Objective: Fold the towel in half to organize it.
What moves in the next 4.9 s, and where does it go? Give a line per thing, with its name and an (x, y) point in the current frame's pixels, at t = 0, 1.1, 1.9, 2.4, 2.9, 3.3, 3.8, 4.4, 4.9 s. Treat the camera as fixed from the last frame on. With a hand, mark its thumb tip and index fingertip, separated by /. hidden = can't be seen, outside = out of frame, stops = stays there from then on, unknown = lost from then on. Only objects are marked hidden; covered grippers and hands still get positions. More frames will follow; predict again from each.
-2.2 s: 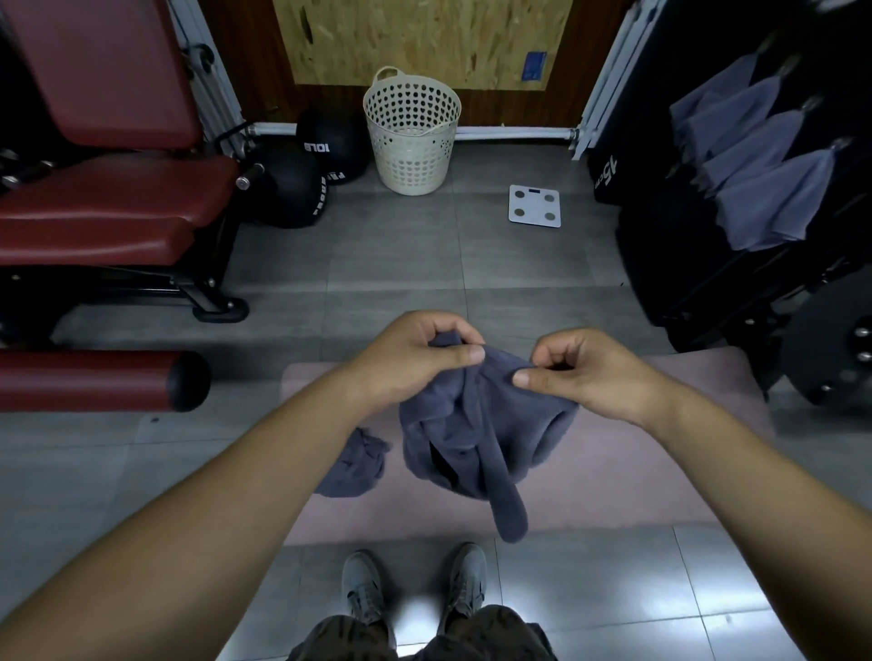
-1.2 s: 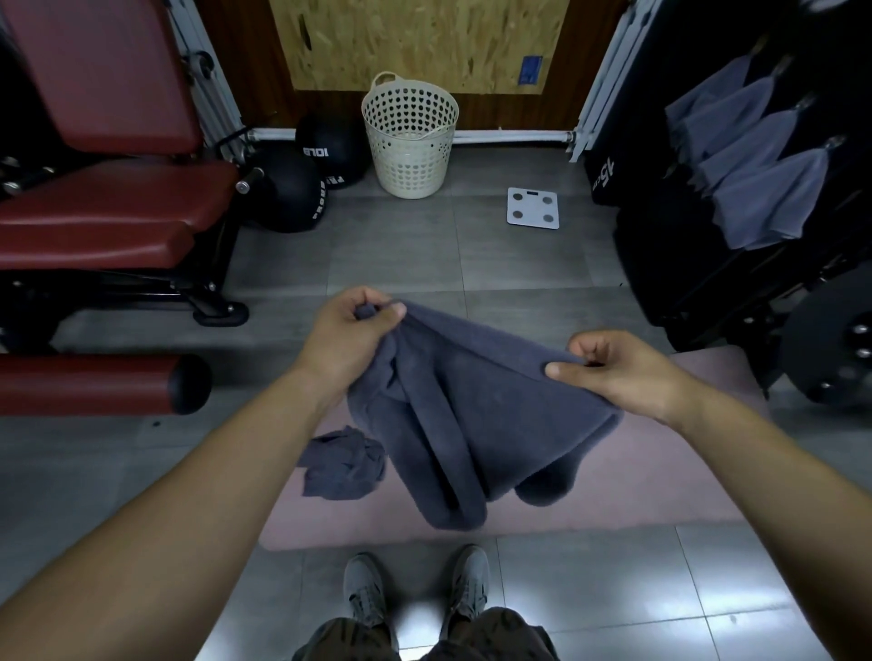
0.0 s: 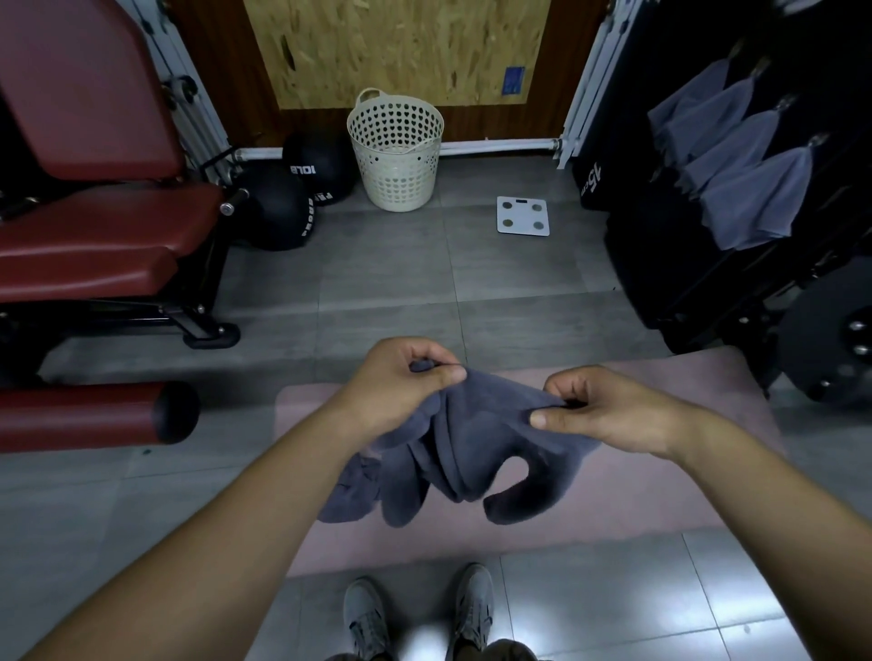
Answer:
dark gray towel: (480, 436) (495, 454) (498, 443) (491, 456) (454, 399) (430, 394) (452, 406) (446, 398) (431, 410)
left hand: (462, 369)/(462, 371) (476, 380)/(483, 369) (484, 398)/(494, 389) (499, 413)/(495, 380) (446, 331)/(457, 322) (361, 259)/(366, 255) (292, 322)/(292, 314) (267, 355)/(265, 351) (252, 378)/(244, 371)
right hand: (529, 416)/(572, 422) (564, 394)/(534, 381) (498, 390)/(529, 407) (488, 379)/(508, 392) (483, 400)/(510, 413) (497, 429)/(526, 434) (599, 411)/(604, 410) (609, 363)/(616, 361) (599, 372)/(605, 364)

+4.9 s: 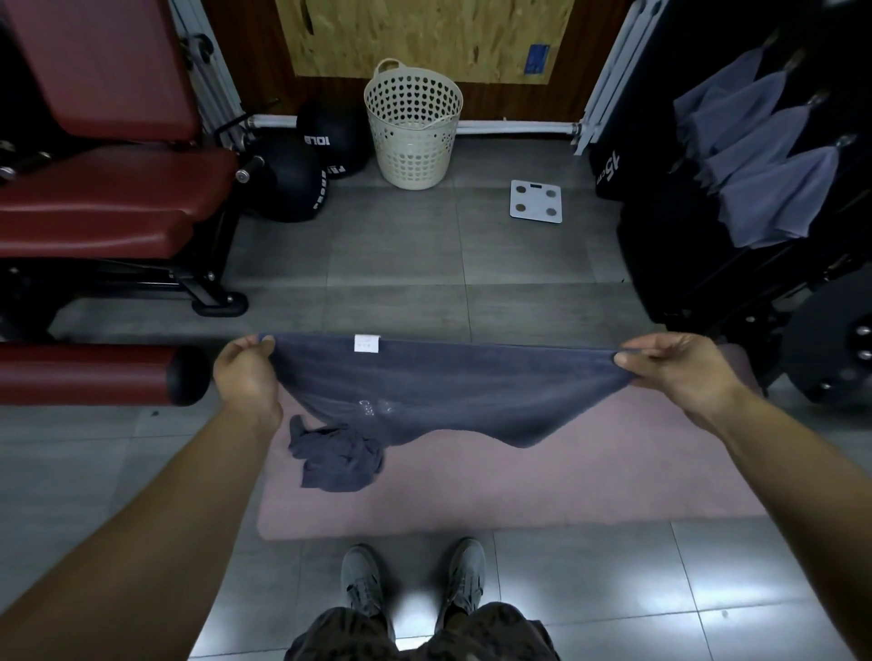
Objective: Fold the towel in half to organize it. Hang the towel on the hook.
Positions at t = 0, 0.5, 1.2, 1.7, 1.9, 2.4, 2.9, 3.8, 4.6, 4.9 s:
dark gray towel: (447, 386) (467, 386) (457, 396) (442, 391) (435, 374) (456, 328) (481, 378) (444, 401) (463, 421) (465, 421)
left hand: (273, 345)/(267, 337) (331, 344)/(346, 344) (469, 390)/(469, 354) (426, 322)/(448, 313) (397, 301)/(420, 293) (335, 277)/(358, 262) (404, 367)/(401, 330) (350, 334)/(395, 369) (405, 398)/(415, 404) (383, 364)/(373, 339)
right hand: (613, 358)/(619, 351) (606, 336)/(614, 336) (480, 358)/(465, 368) (514, 378)/(504, 352) (504, 384)/(508, 385) (535, 290)/(537, 266) (532, 301)/(538, 313) (542, 338)/(513, 336) (533, 363)/(517, 376) (530, 371)/(548, 348)

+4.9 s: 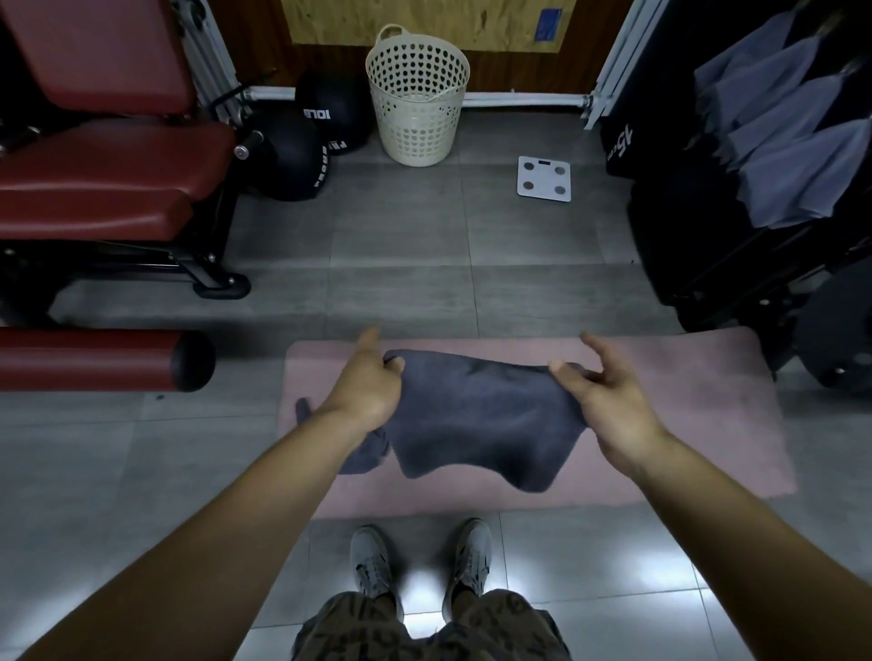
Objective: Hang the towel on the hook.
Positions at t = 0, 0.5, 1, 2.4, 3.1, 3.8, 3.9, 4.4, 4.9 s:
dark gray towel: (484, 413) (479, 392) (569, 351) outside outside outside outside outside outside
left hand: (397, 353)/(386, 327) (418, 364)/(428, 324) (524, 325)/(518, 279) outside outside outside outside outside outside
right hand: (553, 361)/(570, 337) (552, 395)/(545, 392) (647, 351)/(651, 325) outside outside outside outside outside outside

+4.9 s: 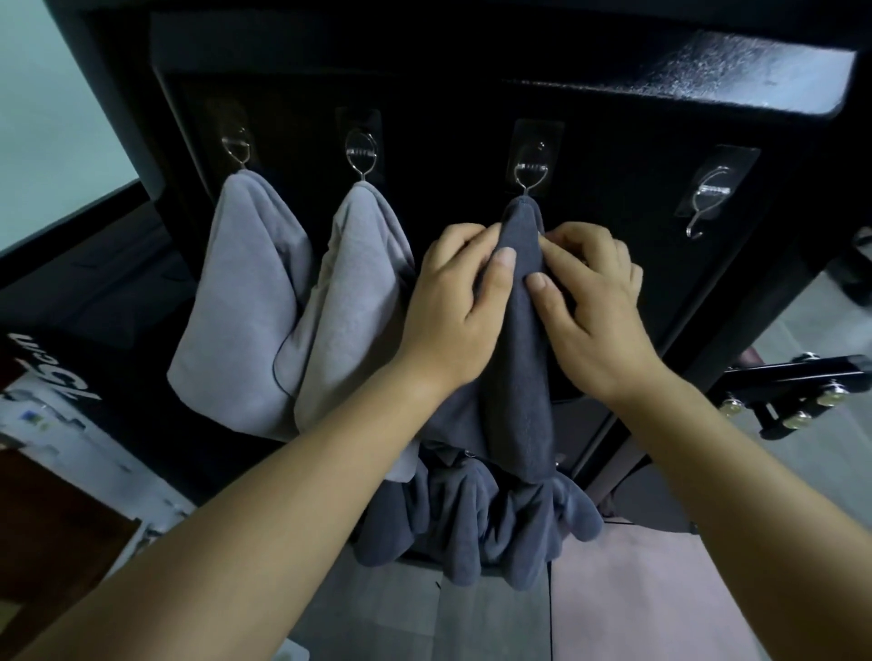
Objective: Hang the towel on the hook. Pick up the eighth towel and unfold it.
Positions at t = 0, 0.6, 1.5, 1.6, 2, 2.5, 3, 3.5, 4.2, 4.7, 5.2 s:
dark gray towel: (515, 354) (540, 355) hidden hidden hidden hidden hidden hidden hidden hidden hidden
left hand: (502, 249)/(504, 231) (547, 283)/(542, 230) outside outside outside unknown
right hand: (537, 274)/(526, 236) (570, 392)/(568, 349) outside outside outside unknown

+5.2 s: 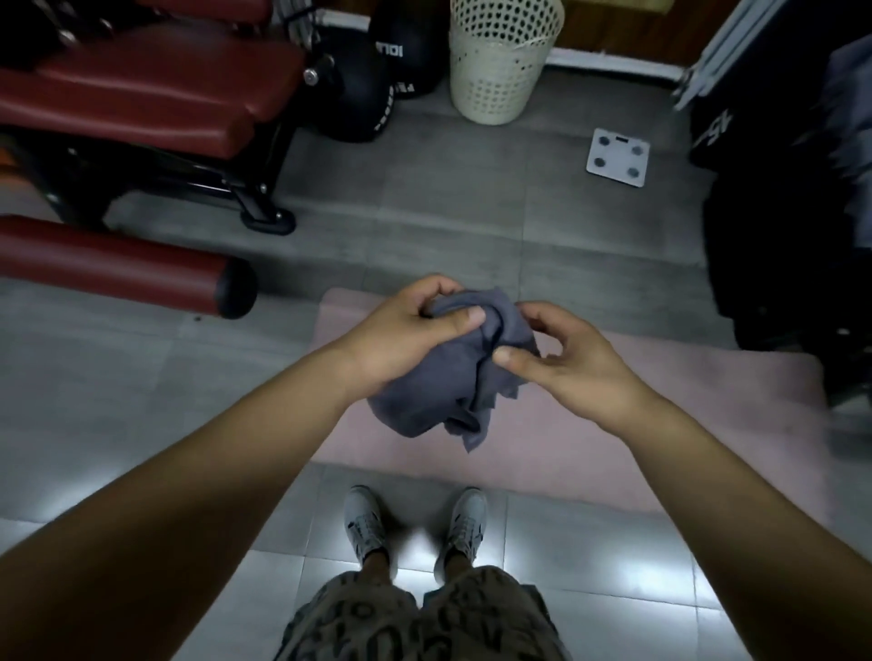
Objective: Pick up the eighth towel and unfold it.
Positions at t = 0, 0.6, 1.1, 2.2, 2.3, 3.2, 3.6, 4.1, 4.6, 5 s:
dark gray towel: (456, 368) (472, 373) (491, 346) (484, 369) (492, 376) (499, 301) (507, 321) (479, 353) (489, 378) (487, 373)
left hand: (479, 313)/(473, 310) (488, 324)/(466, 339) (508, 297)/(515, 258) (470, 337)/(489, 286) (476, 349)/(498, 302) (527, 191)/(517, 202) (524, 346)/(499, 311) (501, 235)/(487, 260) (499, 349)/(481, 333) (499, 270)/(509, 294)
right hand: (497, 350)/(500, 323) (556, 279)/(552, 309) (566, 303)/(570, 257) (571, 279)/(548, 286) (576, 288)/(548, 290) (516, 323)/(512, 334) (566, 226)/(532, 246) (485, 353)/(499, 342) (522, 270)/(485, 288) (510, 324)/(506, 307)

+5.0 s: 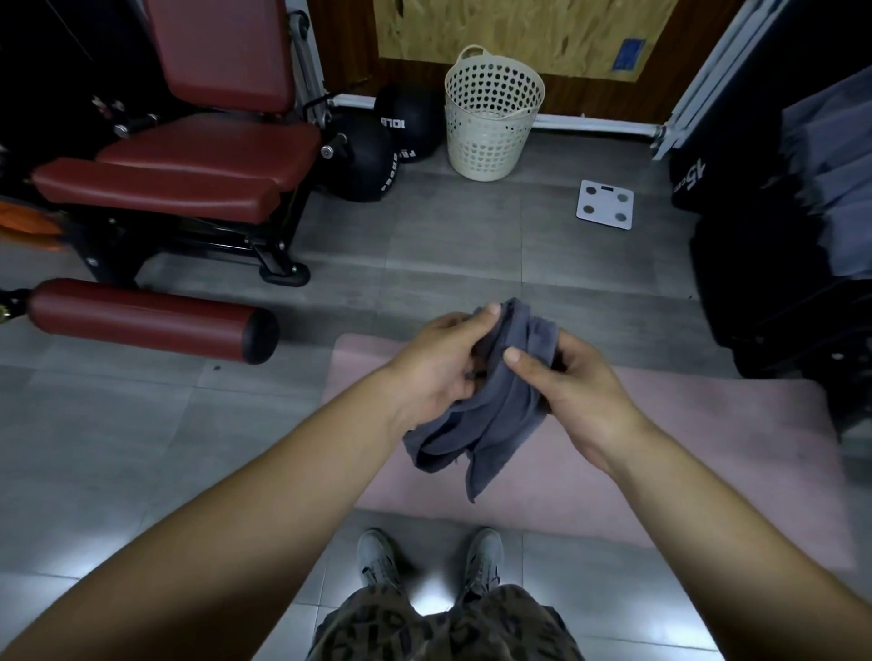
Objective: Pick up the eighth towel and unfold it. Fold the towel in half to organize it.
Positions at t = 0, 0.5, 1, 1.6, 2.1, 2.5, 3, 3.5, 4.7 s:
dark gray towel: (493, 395) (495, 394) (506, 411) (470, 430) (479, 382) (475, 373) (511, 419) (506, 393) (535, 436)
left hand: (498, 306)/(508, 326) (508, 345)/(516, 358) (501, 399)/(511, 384) (471, 382)/(471, 365) (463, 323)/(466, 327) (351, 263)/(357, 267) (529, 368)/(547, 350) (494, 331)/(503, 332) (565, 406)/(569, 380)
right hand: (509, 349)/(506, 337) (556, 295)/(521, 318) (536, 366)/(546, 363) (519, 377)/(532, 386) (525, 384)/(567, 398) (584, 398)/(627, 407) (538, 375)/(586, 368) (558, 361)/(568, 371) (554, 328)/(570, 365)

